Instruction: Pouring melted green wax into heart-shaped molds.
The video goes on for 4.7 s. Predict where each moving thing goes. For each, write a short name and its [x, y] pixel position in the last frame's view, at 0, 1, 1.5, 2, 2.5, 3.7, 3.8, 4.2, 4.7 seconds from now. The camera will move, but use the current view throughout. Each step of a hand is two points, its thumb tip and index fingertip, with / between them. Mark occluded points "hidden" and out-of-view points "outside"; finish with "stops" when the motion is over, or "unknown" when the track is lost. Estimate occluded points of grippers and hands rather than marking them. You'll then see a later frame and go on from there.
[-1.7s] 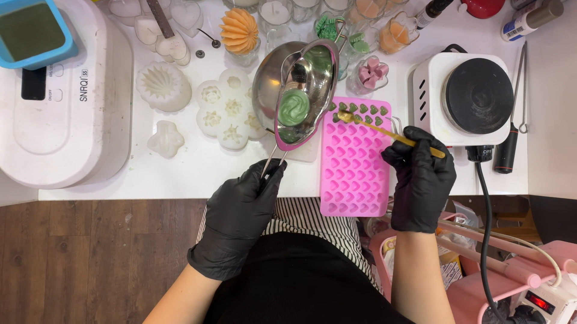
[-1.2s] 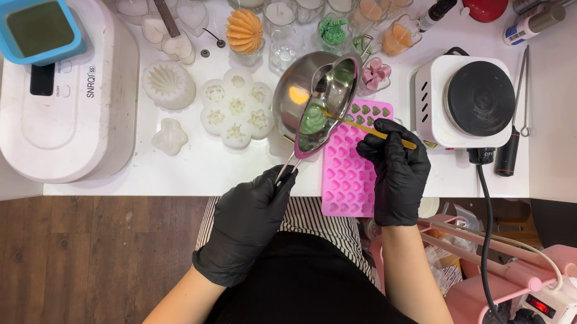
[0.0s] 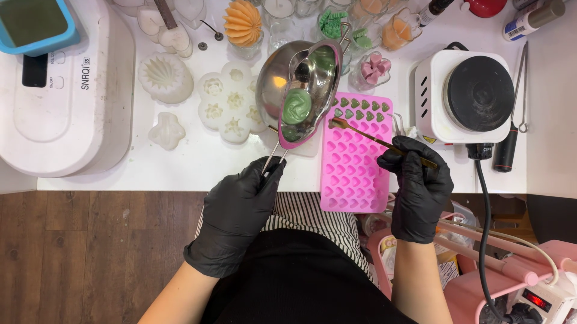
stainless steel melting pot: [298, 92] [306, 97] [295, 91] [296, 92] [318, 101] [291, 86] [292, 86] [293, 88] [309, 97]
long gold spoon: [383, 143] [364, 130] [380, 139] [381, 140] [364, 128] [386, 137] [385, 138] [379, 128] [356, 126]
left hand: [278, 174]/[278, 161] [280, 180]/[281, 166] [273, 176]/[275, 161] [276, 176]/[277, 163] [289, 183]/[288, 167] [272, 173]/[272, 156] [272, 176]/[273, 156] [273, 173]/[273, 160] [280, 182]/[281, 165]
right hand: [412, 153]/[406, 141] [400, 137]/[386, 127] [416, 147]/[404, 137] [413, 150]/[408, 138] [391, 137]/[381, 125] [416, 146]/[407, 133] [415, 148]/[409, 135] [418, 140]/[403, 125] [385, 131]/[374, 122]

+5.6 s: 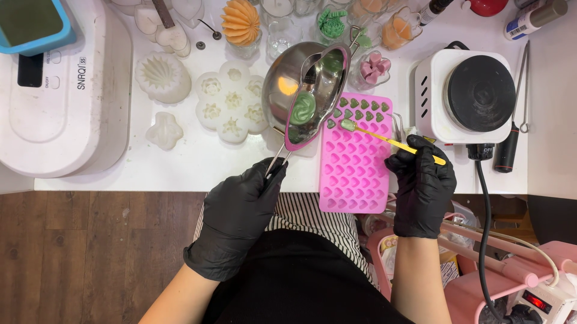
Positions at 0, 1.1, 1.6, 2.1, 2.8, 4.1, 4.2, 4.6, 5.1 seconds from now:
stainless steel melting pot: [306, 93] [317, 100] [315, 97] [308, 92] [310, 92] [305, 90] [305, 90] [305, 90] [314, 91]
long gold spoon: [393, 142] [366, 126] [375, 132] [393, 142] [396, 138] [393, 140] [393, 140] [400, 143] [404, 146]
right hand: [428, 151]/[418, 141] [393, 135]/[387, 123] [411, 143]/[399, 131] [427, 150]/[417, 140] [431, 147]/[421, 136] [428, 150]/[415, 138] [427, 149]/[415, 138] [434, 154]/[422, 143] [433, 156]/[426, 144]

